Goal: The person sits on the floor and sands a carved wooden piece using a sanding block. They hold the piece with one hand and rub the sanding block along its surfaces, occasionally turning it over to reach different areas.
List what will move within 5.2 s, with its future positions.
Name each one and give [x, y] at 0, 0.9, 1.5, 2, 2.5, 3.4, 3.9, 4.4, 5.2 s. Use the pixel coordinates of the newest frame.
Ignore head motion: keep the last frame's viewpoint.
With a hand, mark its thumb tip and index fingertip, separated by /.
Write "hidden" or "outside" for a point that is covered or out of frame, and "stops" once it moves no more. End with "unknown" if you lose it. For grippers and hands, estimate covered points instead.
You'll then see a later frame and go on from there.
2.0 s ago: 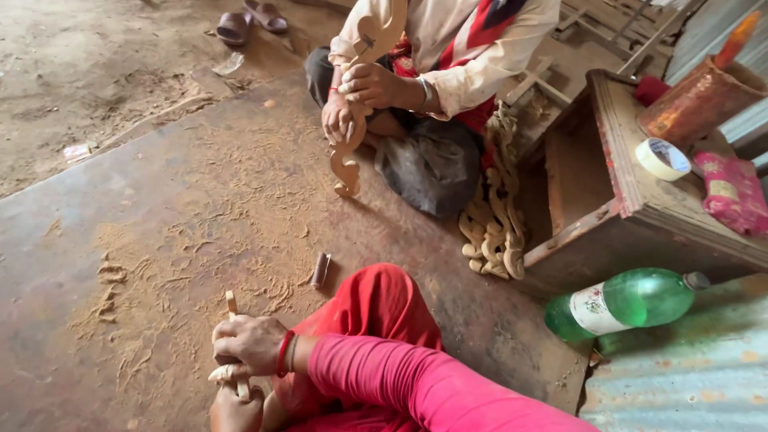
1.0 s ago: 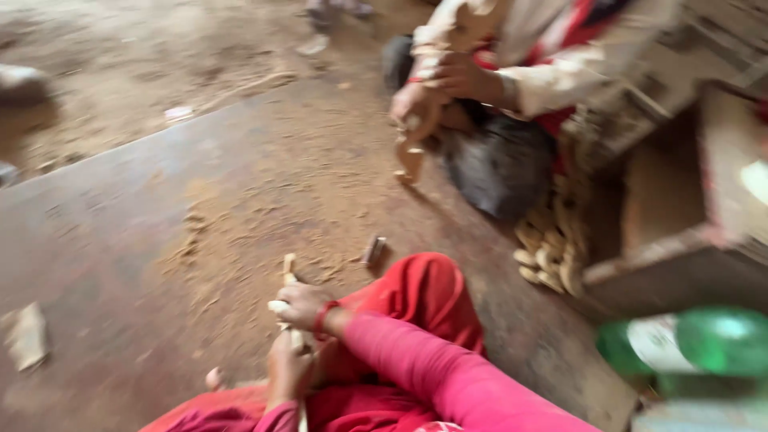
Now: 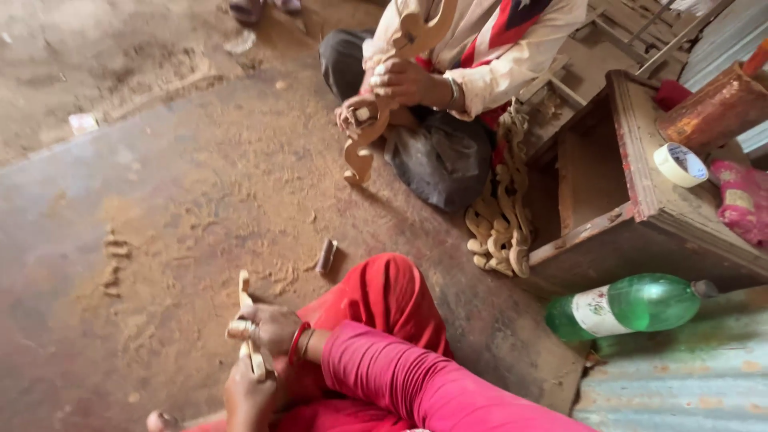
long pale carved wooden piece: [260, 384] [262, 370] [249, 394] [253, 419] [266, 417] [247, 399] [251, 396] [264, 412] [252, 430]
folded dark brown sanding pad: [245, 319] [255, 322] [262, 324] [245, 341] [248, 334] [248, 336] [233, 325] [254, 358] [244, 344]
left hand: [268, 359]/[260, 359] [273, 353]/[268, 352] [261, 375]/[246, 354] [251, 370]/[247, 360] [267, 382]/[257, 366] [255, 366]/[248, 353] [254, 369]/[250, 358] [267, 379]/[261, 367] [251, 375]/[244, 364]
right hand: [229, 320]/[229, 319] [238, 317]/[242, 316] [259, 330]/[256, 330] [227, 356]/[243, 346] [243, 357]/[249, 351] [222, 341]/[235, 325] [222, 346]/[233, 330] [234, 353]/[239, 340] [227, 346]/[244, 342]

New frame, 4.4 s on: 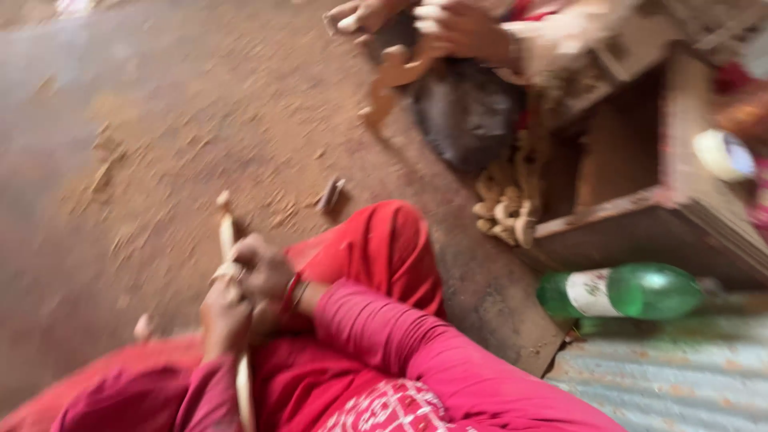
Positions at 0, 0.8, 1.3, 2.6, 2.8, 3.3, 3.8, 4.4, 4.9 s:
long pale carved wooden piece: [238, 318] [224, 331] [236, 327] [228, 284] [230, 285] [231, 278] [238, 293] [247, 299] [208, 355]
folded dark brown sanding pad: [238, 264] [229, 248] [242, 237] hidden hidden hidden hidden [236, 241] [258, 298]
left hand: [245, 288]/[241, 276] [230, 280]/[225, 269] [238, 278]/[232, 269] [239, 268]/[231, 252] [240, 269]/[233, 252] [245, 265]/[228, 238] [248, 275]/[240, 259] [257, 273]/[236, 241] [222, 316]/[204, 283]
right hand: [219, 254]/[225, 243] [211, 247]/[229, 247] [218, 238]/[233, 240] [222, 239]/[203, 233] [227, 242]/[211, 240] [236, 228]/[218, 222] [233, 239]/[215, 240] [244, 239]/[225, 232] [246, 286]/[236, 262]

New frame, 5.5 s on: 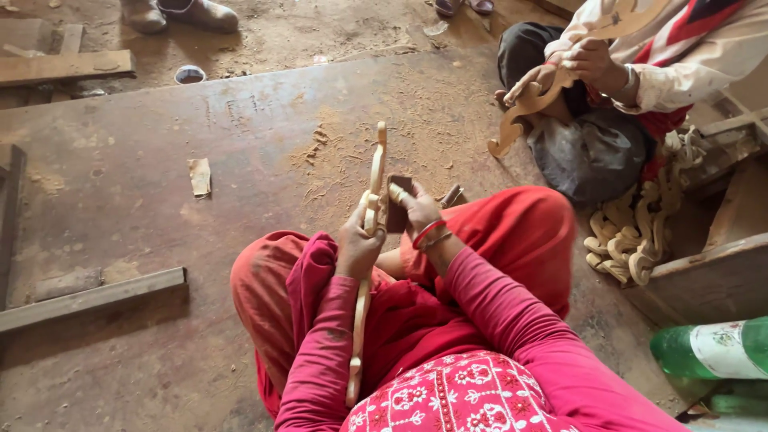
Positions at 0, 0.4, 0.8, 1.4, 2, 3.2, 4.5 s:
long pale carved wooden piece: [366, 258] [372, 242] [382, 230] [376, 224] [382, 217] [384, 227] [381, 229]
folded dark brown sanding pad: [398, 202] [411, 163] [408, 155] [392, 173] [399, 171] [404, 185] [400, 183]
left hand: [379, 229]/[371, 197] [387, 214]/[386, 190] [395, 202]/[395, 181] [388, 203]/[389, 192] stops
right hand: [391, 188]/[389, 181] [400, 154]/[396, 149] [402, 159]/[408, 157] [383, 176]/[385, 176] [395, 169]/[402, 174] [391, 189]/[392, 199] [394, 183]/[402, 188]

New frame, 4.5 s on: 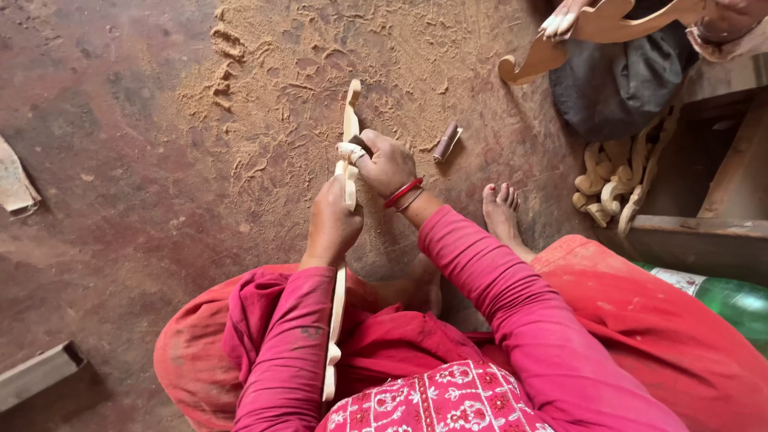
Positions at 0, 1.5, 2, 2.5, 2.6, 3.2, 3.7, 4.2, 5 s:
long pale carved wooden piece: [343, 238] [326, 228] [331, 227] [335, 214] [330, 214] [335, 216] [329, 218] [321, 220] [323, 222]
folded dark brown sanding pad: [359, 145] [361, 144] [348, 162] [353, 126] [351, 128] [359, 123] [352, 128] hidden hidden
left hand: [351, 201]/[351, 182] [341, 185]/[343, 172] [343, 188]/[345, 176] [345, 181]/[346, 166] [344, 181]/[345, 163] [347, 181]/[350, 162] [340, 182]/[344, 160] [333, 177]/[339, 176] [336, 179]/[338, 173]
right hand: [351, 148]/[361, 150] [341, 146]/[338, 148] [333, 141]/[341, 146] [343, 132]/[354, 141] [344, 125]/[354, 134] [347, 128]/[350, 141] [348, 123]/[355, 134] [308, 124]/[314, 124] [300, 118]/[301, 119]

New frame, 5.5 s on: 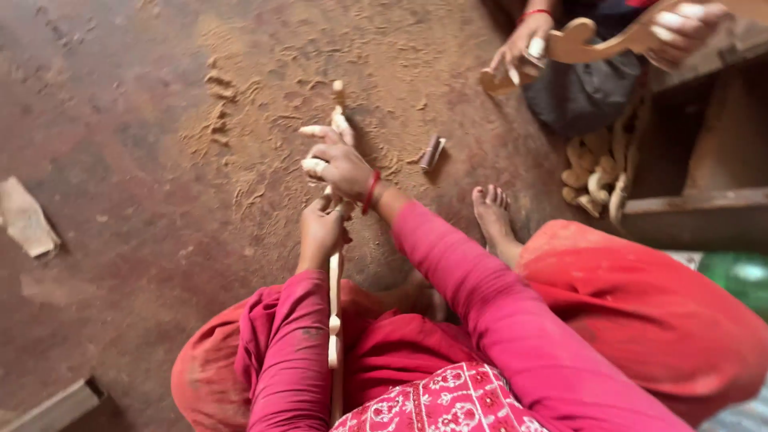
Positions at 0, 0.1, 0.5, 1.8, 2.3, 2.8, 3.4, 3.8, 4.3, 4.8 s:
long pale carved wooden piece: [336, 246] [334, 238] [341, 244] [340, 247] [331, 239] [332, 235] [328, 224] [316, 223] [329, 210] [356, 198]
left hand: [344, 200]/[344, 193] [344, 198]/[348, 195] [350, 202]/[352, 197] [340, 205]/[347, 193] [340, 215]/[341, 208] [337, 214]/[337, 209] [333, 213]/[336, 211] [328, 209]/[326, 201] [344, 206]/[341, 202] [371, 199]/[353, 181]
right hand: [311, 159]/[311, 155] [313, 146]/[314, 145] [339, 135]/[337, 132] [307, 185]/[314, 170] [305, 180]/[318, 173] [301, 165]/[317, 162] [309, 163]/[321, 156] [288, 169]/[301, 162] [301, 140]/[313, 136] [269, 170]/[270, 158]

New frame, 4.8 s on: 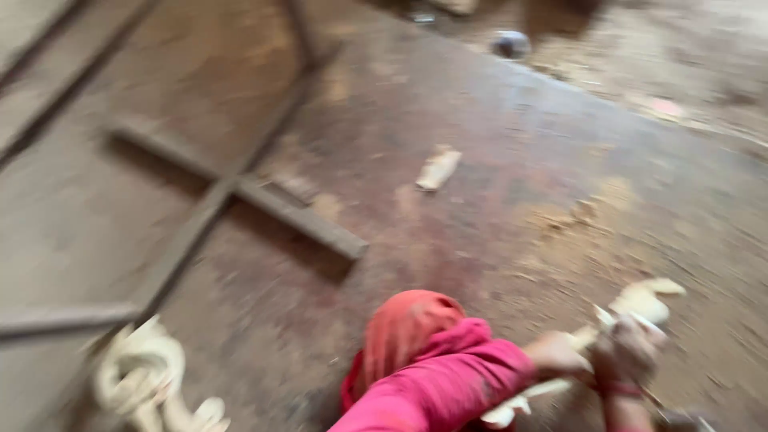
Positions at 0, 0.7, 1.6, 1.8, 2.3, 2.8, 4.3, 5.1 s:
long pale carved wooden piece: [572, 358] [553, 344] [556, 334] [557, 334] [558, 343] [565, 344] [551, 362] [565, 347]
left hand: [586, 373]/[582, 345] [575, 342]/[580, 341] [573, 331]/[578, 332] [572, 329]/[577, 330] [580, 335]/[589, 335] [586, 337]/[588, 336] [577, 356]/[588, 345] [581, 346]/[596, 338]
right hand: [561, 273]/[570, 269] [627, 293]/[627, 286] [612, 282]/[622, 287] [609, 278]/[628, 284] [637, 275]/[640, 276] [643, 269]/[680, 267] [651, 282]/[660, 274] [709, 301]/[712, 288]

